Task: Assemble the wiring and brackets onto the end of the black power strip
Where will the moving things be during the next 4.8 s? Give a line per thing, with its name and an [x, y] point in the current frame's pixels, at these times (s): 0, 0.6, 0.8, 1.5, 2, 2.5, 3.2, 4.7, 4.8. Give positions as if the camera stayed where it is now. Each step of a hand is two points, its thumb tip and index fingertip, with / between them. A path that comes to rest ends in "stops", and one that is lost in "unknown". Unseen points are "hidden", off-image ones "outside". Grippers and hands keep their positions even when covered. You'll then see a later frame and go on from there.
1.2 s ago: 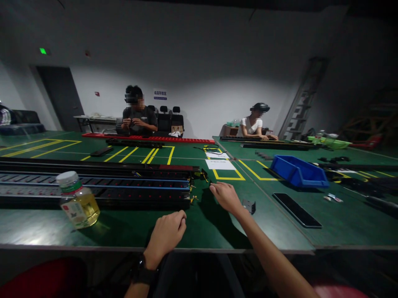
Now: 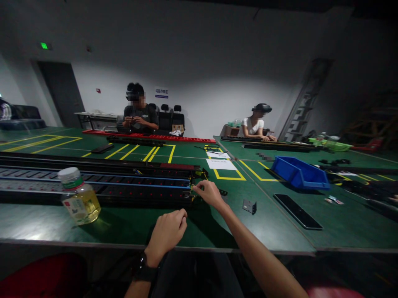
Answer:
right hand: [194, 187]/[195, 192] [202, 184]/[203, 188] [215, 183]/[215, 186] [186, 179]/[186, 180] [218, 178]/[218, 179] [194, 177]/[196, 183] [242, 186]/[237, 187] [205, 177]/[206, 177] [203, 180]/[205, 175]

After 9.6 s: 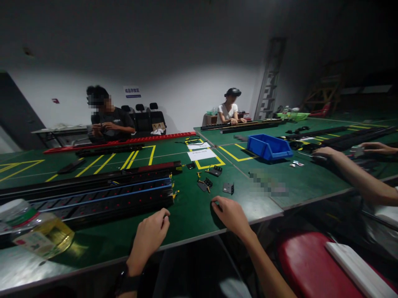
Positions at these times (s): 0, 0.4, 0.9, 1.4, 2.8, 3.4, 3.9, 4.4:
gray metal angle bracket: [228, 189] [228, 189] [228, 189] [228, 189] [228, 189] [219, 169] [227, 170] [227, 170]
black bracket with terminal block: [205, 185] [205, 185] [205, 185] [205, 185] [205, 185] [202, 176] hidden hidden
black bracket with terminal block: [215, 171] [215, 171] [215, 171] [215, 171] [215, 171] [213, 168] [212, 165] [205, 163]
right hand: [214, 204]/[212, 204] [214, 204]/[212, 205] [214, 205]/[213, 205] [214, 204]/[213, 205] [219, 196]/[221, 179] [198, 178]/[202, 167] [196, 166]/[195, 161] [221, 165]/[221, 158]

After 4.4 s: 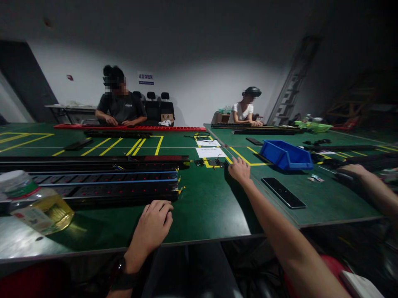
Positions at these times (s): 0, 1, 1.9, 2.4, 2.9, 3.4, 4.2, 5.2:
small brass-tipped wire piece: hidden hidden hidden [219, 173] [220, 173] [211, 179] [192, 193] [192, 193]
right hand: [231, 165]/[231, 159] [215, 172]/[217, 163] [212, 173]/[211, 172] [215, 174]/[215, 175] [219, 175]/[215, 173] [217, 173]/[213, 177] [209, 175]/[207, 170] [217, 174]/[220, 166]

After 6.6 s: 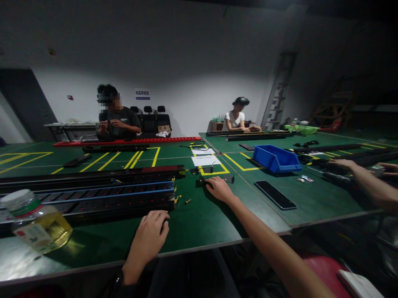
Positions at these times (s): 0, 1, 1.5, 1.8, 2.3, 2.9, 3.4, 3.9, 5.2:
small brass-tipped wire piece: [188, 201] [188, 201] [188, 201] [188, 203] [189, 205] [170, 219] [170, 217] [170, 215] [171, 214]
left hand: [165, 221]/[170, 220] [169, 220]/[175, 216] [195, 214]/[193, 203] [194, 212]/[195, 207] [188, 213]/[189, 216] [167, 217]/[170, 220] [167, 219]/[168, 223] [165, 221]/[169, 221] [166, 220]/[170, 218]
right hand: [208, 185]/[205, 182] [211, 184]/[210, 182] [211, 184]/[211, 182] [211, 184]/[211, 182] [212, 184]/[210, 182] [212, 185]/[211, 182] [212, 186]/[210, 182] [212, 185]/[211, 182] [182, 196]/[180, 197]

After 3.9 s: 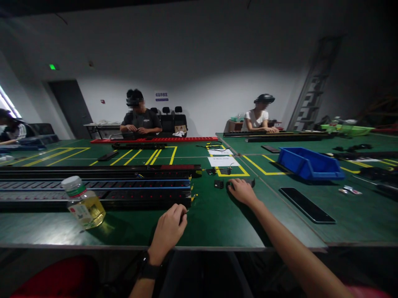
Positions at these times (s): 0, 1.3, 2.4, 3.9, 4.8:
right hand: [229, 186]/[228, 183] [199, 194]/[196, 195] [201, 188]/[202, 189] [199, 193]/[200, 195] [201, 195]/[200, 194]

